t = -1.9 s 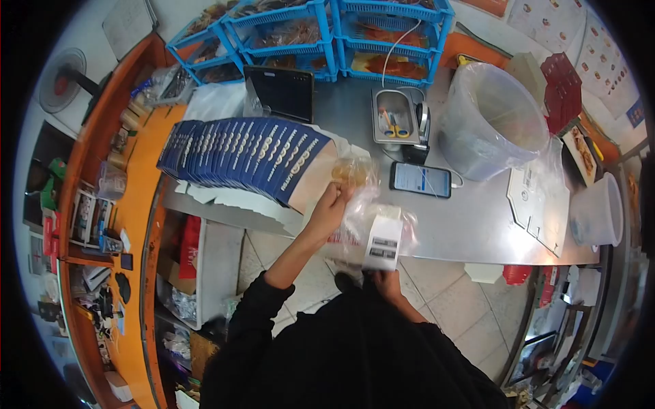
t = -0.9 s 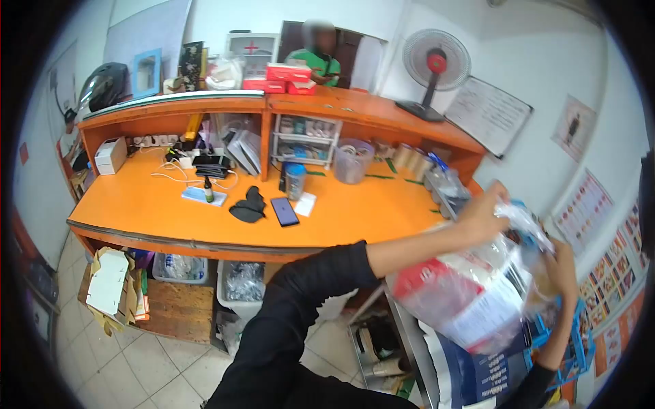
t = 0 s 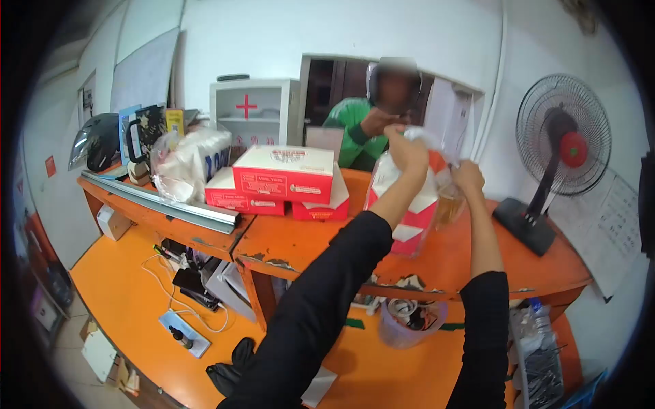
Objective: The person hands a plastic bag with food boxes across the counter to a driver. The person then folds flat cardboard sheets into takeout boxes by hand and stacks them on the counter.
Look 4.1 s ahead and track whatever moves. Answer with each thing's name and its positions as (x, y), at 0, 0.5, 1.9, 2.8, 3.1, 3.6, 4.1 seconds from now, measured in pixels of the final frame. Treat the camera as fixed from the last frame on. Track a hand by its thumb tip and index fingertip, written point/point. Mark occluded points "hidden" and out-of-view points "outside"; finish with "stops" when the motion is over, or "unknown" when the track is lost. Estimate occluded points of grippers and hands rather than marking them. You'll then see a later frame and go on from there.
clear plastic bag with red and white food boxes: (407, 202) (409, 257) hidden hidden hidden hidden hidden
left hand: (414, 141)/(399, 127) (411, 255)/(401, 213) unknown
right hand: (450, 165)/(459, 167) (481, 264)/(490, 235) unknown

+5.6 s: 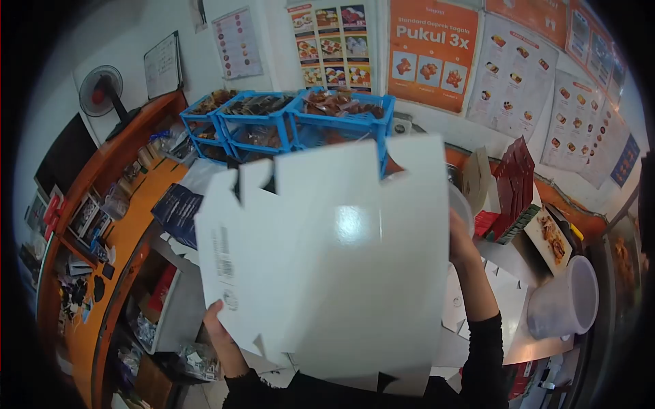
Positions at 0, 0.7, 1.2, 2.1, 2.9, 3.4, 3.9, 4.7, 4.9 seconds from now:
blue, orange and white cardboard takeout box sheet: (333, 261) (197, 342) (204, 369) outside (190, 359) (213, 342) (278, 349) (229, 285) (220, 293)
left hand: (215, 301)/(227, 282) (168, 326)/(191, 331) outside outside (203, 373)/(202, 351) (215, 353)/(215, 325) (320, 363)/(312, 318) (261, 341)/(261, 326) (228, 342)/(225, 323)
right hand: (442, 211)/(420, 183) (219, 387)/(211, 381) outside outside (215, 373)/(206, 366) (242, 347)/(232, 339) (333, 357)/(319, 336) (296, 350)/(276, 348) (269, 349)/(264, 353)

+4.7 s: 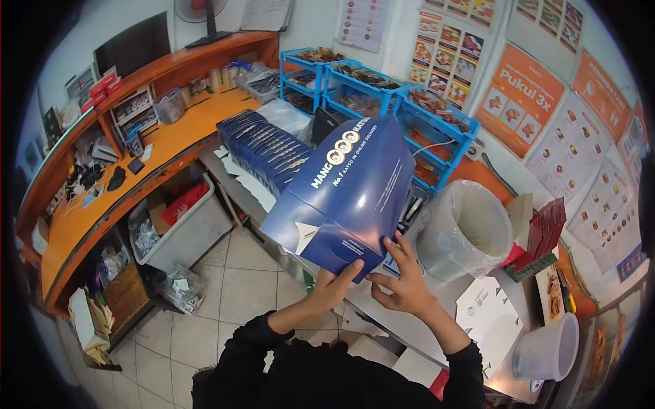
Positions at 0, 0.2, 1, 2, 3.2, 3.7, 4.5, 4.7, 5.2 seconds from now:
blue, orange and white cardboard takeout box sheet: (348, 199) (334, 206) (194, 223) (194, 179) (379, 243) (326, 235) (322, 214) stops
left hand: (359, 262)/(361, 248) (320, 255)/(319, 236) (173, 198)/(176, 178) (199, 201)/(202, 188) (334, 230)/(351, 215) (285, 209)/(299, 186) stops
right hand: (377, 284)/(370, 272) (341, 280)/(343, 280) (185, 230)/(189, 196) (201, 204)/(194, 183) (404, 226)/(414, 217) (344, 212)/(344, 207) (289, 222)/(294, 209) (289, 223)/(293, 212) (287, 218)/(291, 203)

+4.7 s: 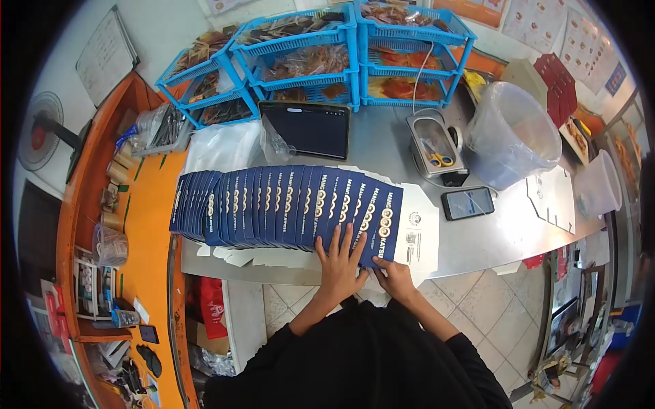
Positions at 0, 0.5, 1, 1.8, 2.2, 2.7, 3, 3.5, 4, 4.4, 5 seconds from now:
left hand: (363, 270)/(364, 234) (360, 266)/(361, 234) (364, 264)/(360, 233) (365, 259)/(364, 227) (385, 253)/(371, 221) (378, 254)/(372, 220) unknown
right hand: (375, 269)/(376, 259) (372, 269)/(368, 255) (377, 270)/(371, 265) (366, 264)/(362, 258) (447, 248)/(447, 238) (541, 215)/(546, 208) (543, 216)/(545, 209) (543, 215)/(544, 208) (539, 217)/(541, 210) (511, 216)/(513, 203) (487, 219)/(492, 201)

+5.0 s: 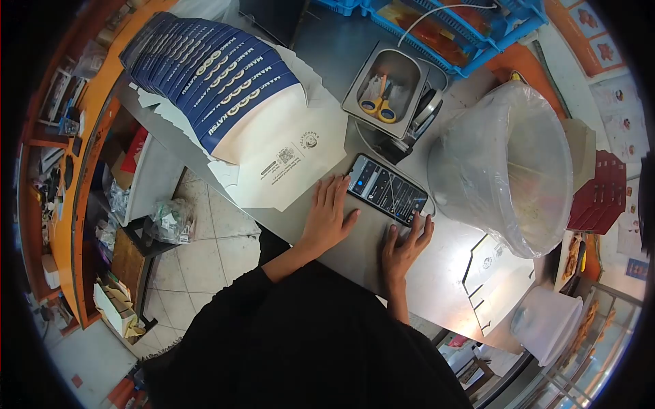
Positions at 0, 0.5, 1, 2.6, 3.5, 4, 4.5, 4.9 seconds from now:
blue, orange and white cardboard takeout box sheet: (498, 281) (498, 281) (498, 281) (502, 282) (471, 374) (502, 337) (542, 259) (546, 199)
right hand: (395, 227)/(417, 213) (386, 228)/(405, 212) (395, 230)/(416, 218) (470, 285)/(482, 277) (421, 358)/(426, 362) (473, 344)/(481, 330) (519, 360)/(541, 343) (570, 344)/(592, 317)

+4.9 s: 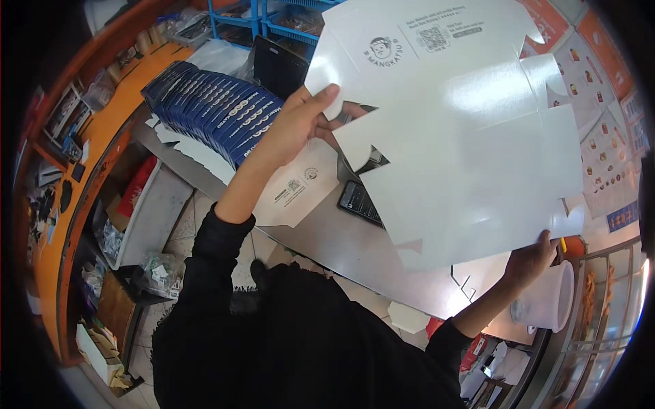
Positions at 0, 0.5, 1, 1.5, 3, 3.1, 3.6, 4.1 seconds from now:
blue, orange and white cardboard takeout box sheet: (455, 133) (353, 58) (324, 69) (319, 73) (180, 75) (160, 79) (194, 112) (65, 345)
left hand: (334, 82)/(354, 94) (202, 59)/(211, 48) (173, 95)/(184, 83) (186, 100)/(198, 92) (152, 118)/(169, 113) (153, 118)/(172, 113) (191, 104)/(197, 96) (153, 340)/(183, 356)
right hand: (546, 232)/(557, 217) (378, 237)/(398, 221) (367, 232)/(387, 219) (365, 233)/(383, 219) (344, 173)/(362, 154) (328, 150)/(361, 130) (239, 224)/(250, 208) (149, 400)/(146, 405)

